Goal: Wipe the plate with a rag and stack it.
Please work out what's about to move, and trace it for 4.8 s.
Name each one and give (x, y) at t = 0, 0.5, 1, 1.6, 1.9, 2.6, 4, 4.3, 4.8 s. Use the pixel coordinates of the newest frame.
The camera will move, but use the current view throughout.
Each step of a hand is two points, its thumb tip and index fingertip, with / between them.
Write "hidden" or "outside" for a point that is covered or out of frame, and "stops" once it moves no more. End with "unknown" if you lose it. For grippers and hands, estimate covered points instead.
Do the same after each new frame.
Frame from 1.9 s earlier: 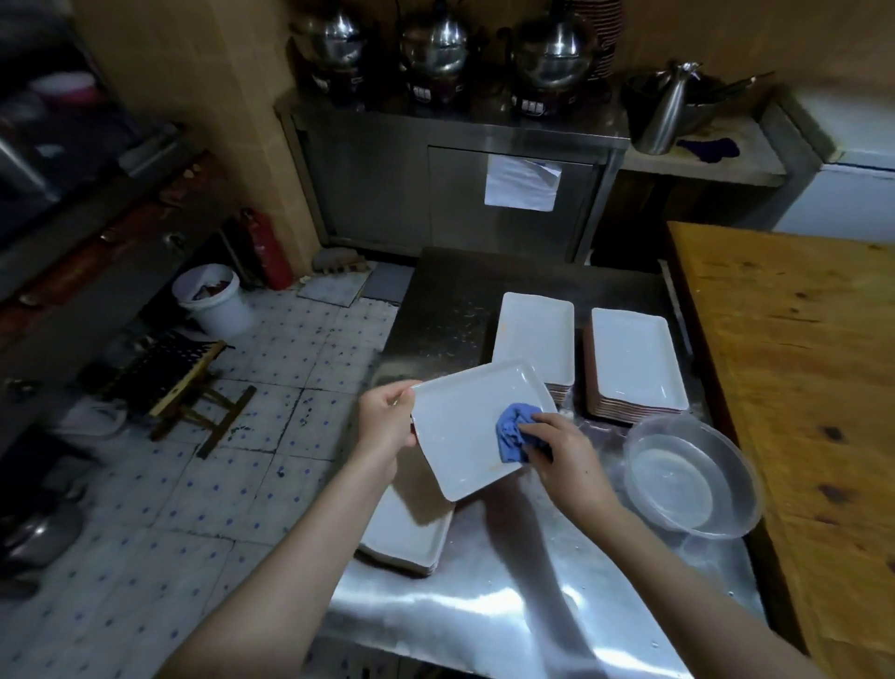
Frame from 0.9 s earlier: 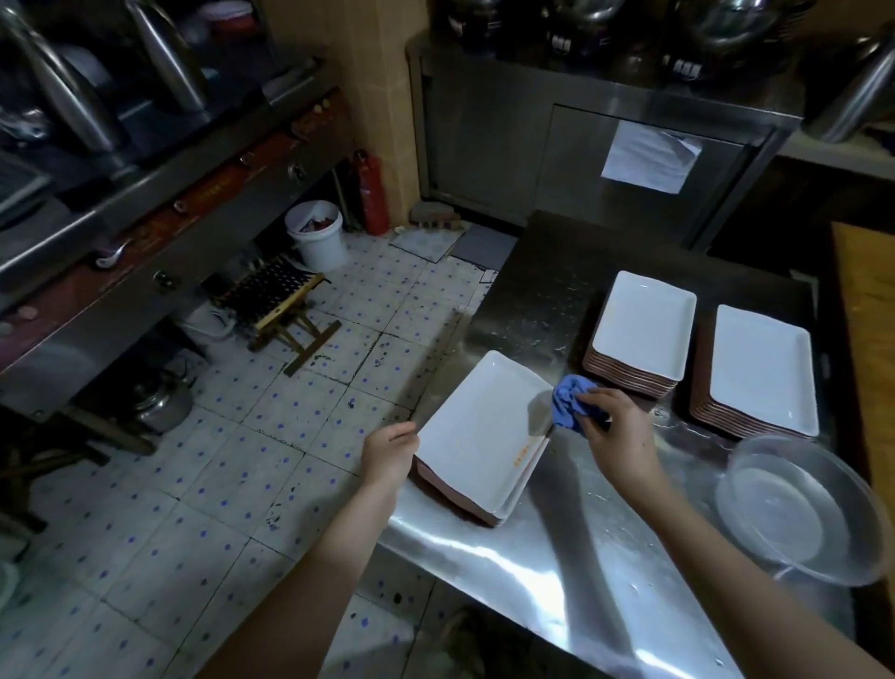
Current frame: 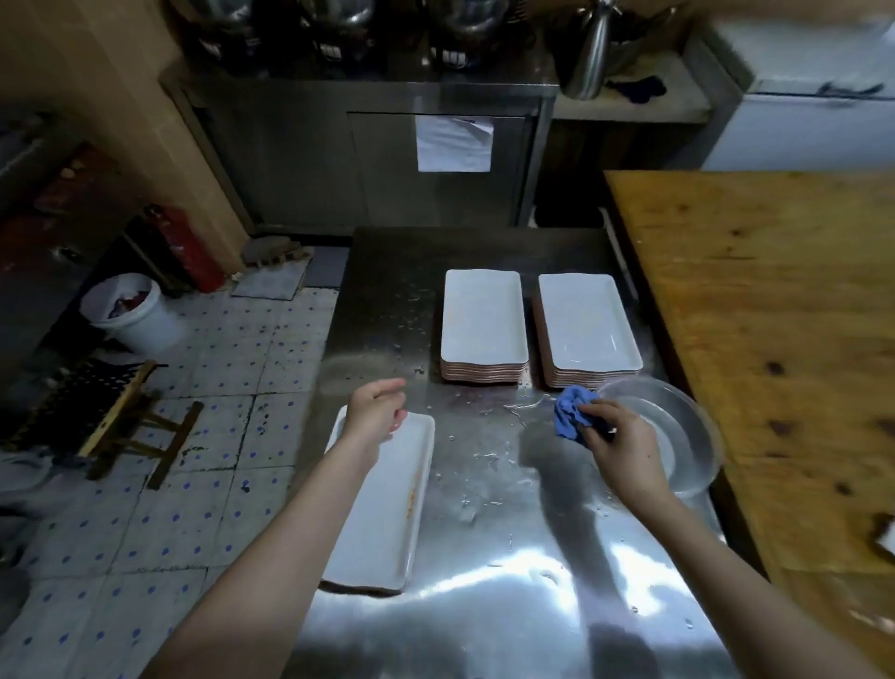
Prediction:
blue rag: (573, 413) (592, 387) (589, 381) (592, 373) (618, 373) (664, 396) (550, 379) (567, 375) (594, 380)
white rectangular plate: (484, 316) (484, 316) (485, 317) (469, 351) (491, 366) (557, 392) (590, 418) (585, 415) (550, 414)
left hand: (399, 400)/(402, 383) (445, 361)/(443, 351) (447, 360)/(439, 355) (406, 370)/(417, 355) (421, 358)/(435, 351) (505, 333)/(512, 333) (532, 349)/(546, 350) (525, 342)/(539, 343) (491, 344)/(505, 342)
right hand: (586, 428)/(580, 408) (604, 401)/(599, 383) (600, 393)/(596, 375) (604, 388)/(598, 369) (632, 389)/(629, 368) (675, 414)/(675, 390) (555, 400)/(551, 371) (576, 396)/(573, 369) (601, 398)/(602, 372)

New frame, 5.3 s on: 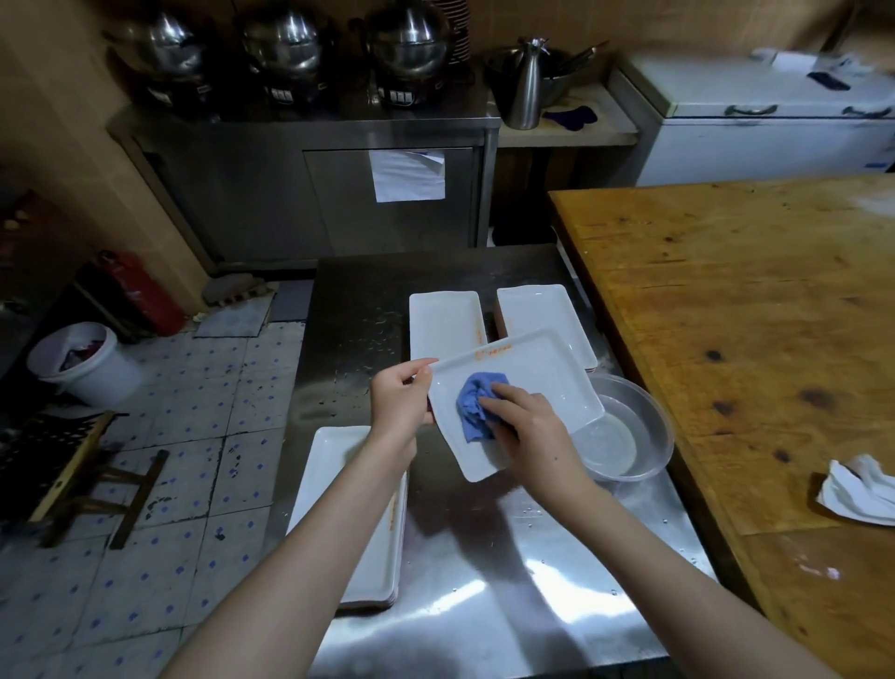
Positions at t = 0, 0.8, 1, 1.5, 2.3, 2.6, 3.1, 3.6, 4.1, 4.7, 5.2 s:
blue rag: (478, 403) (466, 426) (505, 413) (561, 381) (476, 417) (448, 431) (439, 408) (406, 419) (393, 432) (472, 399) (546, 395)
white rectangular plate: (513, 402) (505, 392) (504, 397) (503, 407) (504, 389) (482, 390) (386, 437) (335, 496) (354, 516) stops
left hand: (424, 367)/(436, 362) (418, 364)/(428, 358) (415, 363)/(427, 359) (423, 365)/(436, 361) (416, 369)/(423, 365) (386, 386)/(395, 378) (285, 449)/(300, 438) (239, 556)/(247, 538) (245, 561)/(251, 533) (325, 451)/(328, 432) (392, 394)/(399, 380)
right hand: (493, 423)/(485, 405) (481, 454)/(470, 430) (519, 436)/(512, 416) (574, 398)/(567, 373) (490, 440)/(480, 421) (469, 452)/(456, 432) (457, 422)/(447, 401) (421, 433)/(408, 414) (411, 442)/(397, 423) (485, 412)/(477, 392) (559, 409)/(552, 391)

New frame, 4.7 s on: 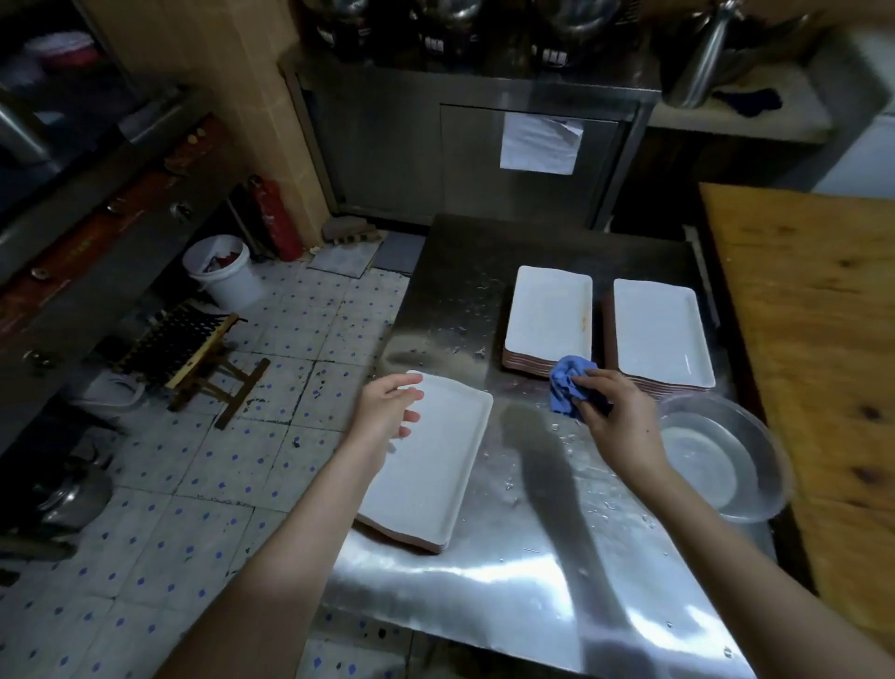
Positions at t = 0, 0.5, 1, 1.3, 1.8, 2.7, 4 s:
blue rag: (569, 385) (652, 402) (667, 396) (664, 393) (658, 394) (733, 408) (699, 407)
white rectangular plate: (550, 314) (550, 314) (550, 314) (559, 311) (545, 314) (612, 368) (633, 402)
left hand: (416, 394)/(422, 378) (487, 359)/(497, 347) (508, 349)/(499, 341) (513, 350)/(509, 342) (492, 354)/(495, 337) (526, 344)/(547, 335) (580, 311)/(586, 317)
right hand: (580, 401)/(577, 379) (663, 421)/(660, 400) (675, 412)/(675, 393) (671, 410)/(671, 391) (666, 411)/(666, 389) (744, 428)/(748, 404) (708, 426)/(712, 400)

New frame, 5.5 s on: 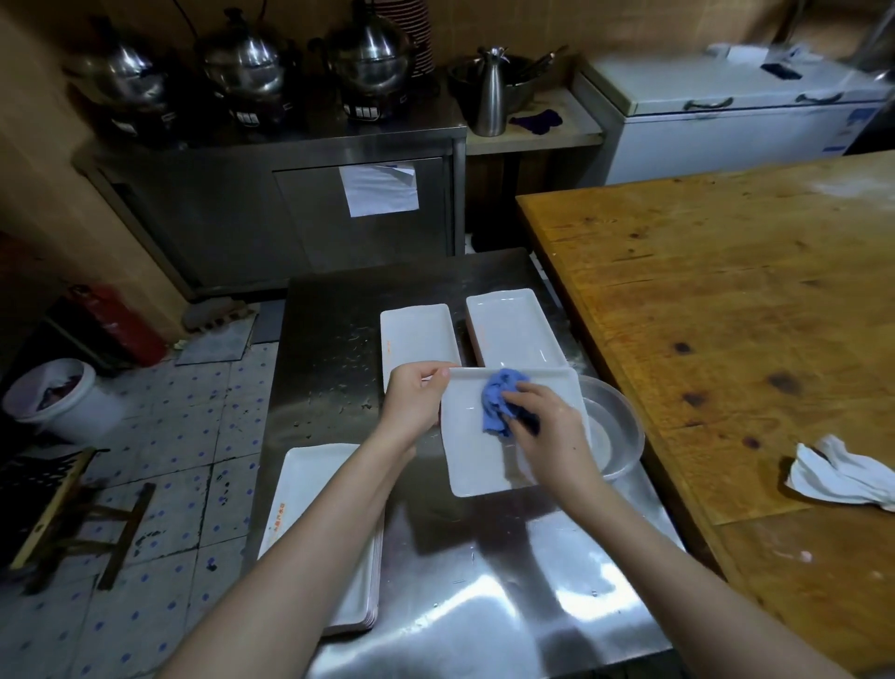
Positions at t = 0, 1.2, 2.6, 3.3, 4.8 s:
blue rag: (502, 400) (453, 447) (498, 437) (534, 435) (515, 405)
white rectangular plate: (513, 430) (496, 413) (462, 432) (456, 477) (477, 511)
left hand: (444, 365)/(461, 370) (407, 375)/(427, 375) (368, 408)/(390, 399) (377, 520)/(387, 501) (398, 436)/(400, 421)
right hand: (509, 418)/(505, 396) (470, 468)/(454, 453) (511, 450)/(503, 431) (547, 456)/(540, 431) (528, 419)/(519, 398)

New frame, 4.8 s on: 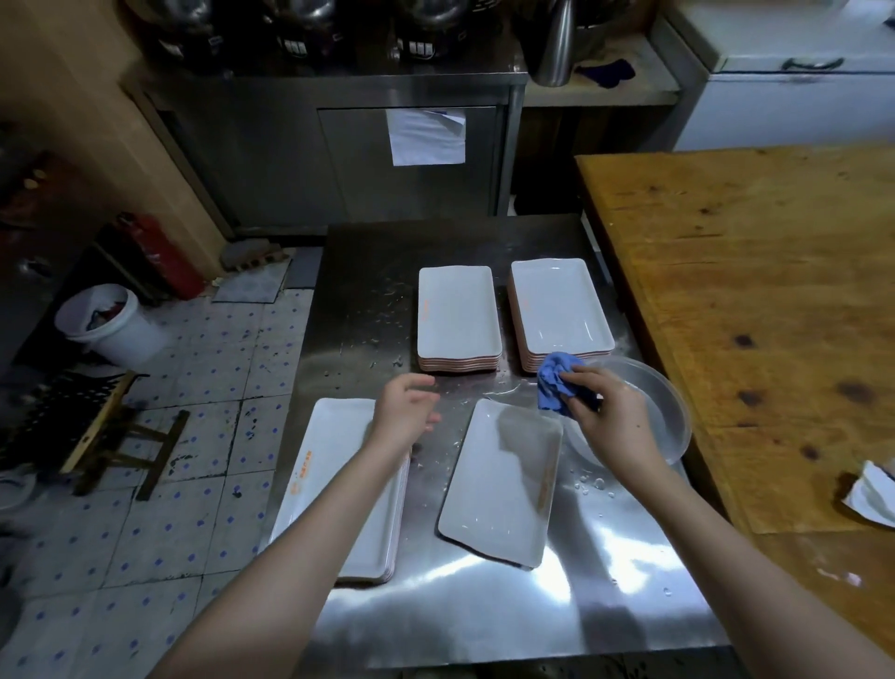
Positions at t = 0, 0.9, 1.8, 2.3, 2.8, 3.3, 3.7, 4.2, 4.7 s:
blue rag: (558, 382) (551, 347) (571, 351) (622, 357) (617, 366) (583, 363) (552, 357) (585, 359) (627, 364)
white rectangular plate: (459, 312) (459, 307) (444, 331) (507, 360) (514, 368) (503, 369) (520, 376) (531, 374) (537, 377)
left hand: (430, 399)/(433, 384) (425, 356)/(418, 348) (381, 352)/(392, 335) (428, 349)/(448, 340) (448, 323)/(457, 321) (440, 313)/(452, 311) (463, 309)/(474, 313) (478, 304)/(491, 307) (478, 306)/(488, 305)
right hand: (570, 398)/(563, 375) (562, 360)/(554, 342) (583, 366)/(578, 344) (638, 375)/(637, 348) (633, 383)/(631, 357) (595, 378)/(593, 354) (566, 372)/(562, 346) (599, 374)/(595, 349) (641, 381)/(638, 355)

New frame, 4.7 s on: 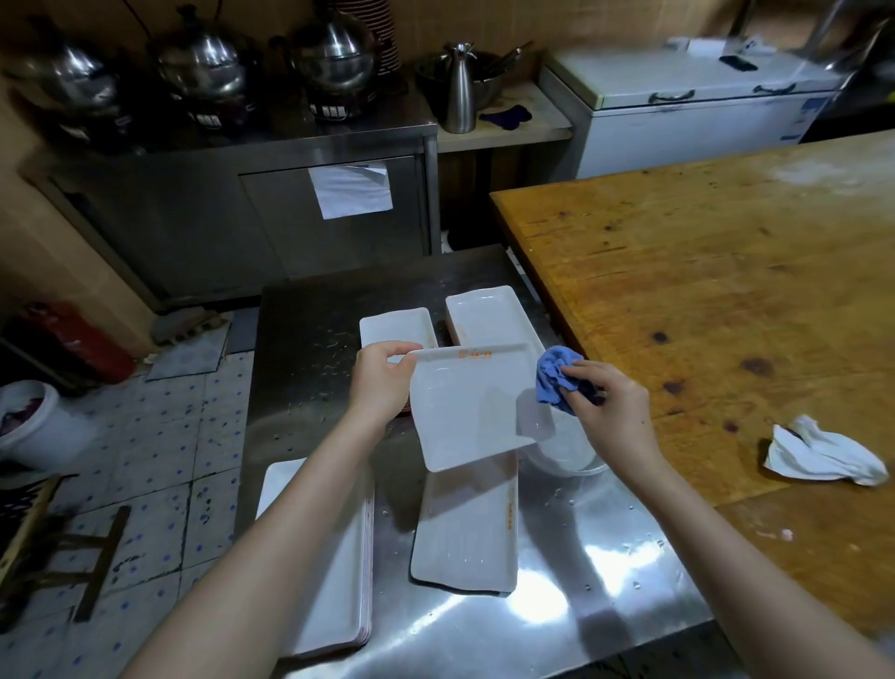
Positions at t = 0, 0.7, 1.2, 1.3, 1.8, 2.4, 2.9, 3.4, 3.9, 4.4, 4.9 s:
blue rag: (557, 378) (508, 368) (512, 362) (538, 360) (470, 403) (532, 409) (467, 443) (534, 426) (469, 438) (466, 425) (503, 405)
white rectangular plate: (478, 405) (513, 403) (510, 402) (505, 401) (507, 411) (486, 419) (493, 414) (489, 428) (488, 421) (481, 437) (464, 441)
left hand: (412, 347)/(422, 345) (440, 339)/(457, 341) (437, 342)/(453, 345) (433, 345)/(448, 345) (428, 369)/(446, 367) (406, 381)/(419, 375) (412, 386)/(421, 383) (407, 390)/(420, 386) (403, 385)/(417, 381) (399, 394)/(414, 389) (381, 408)/(399, 401)
right hand: (571, 391)/(564, 368) (517, 383)/(512, 358) (524, 375)/(518, 353) (549, 371)/(543, 349) (485, 419)/(473, 402) (541, 423)/(535, 411) (483, 464)/(473, 440) (541, 444)/(535, 433) (485, 454)/(477, 429) (477, 432)/(466, 422) (511, 416)/(505, 398)

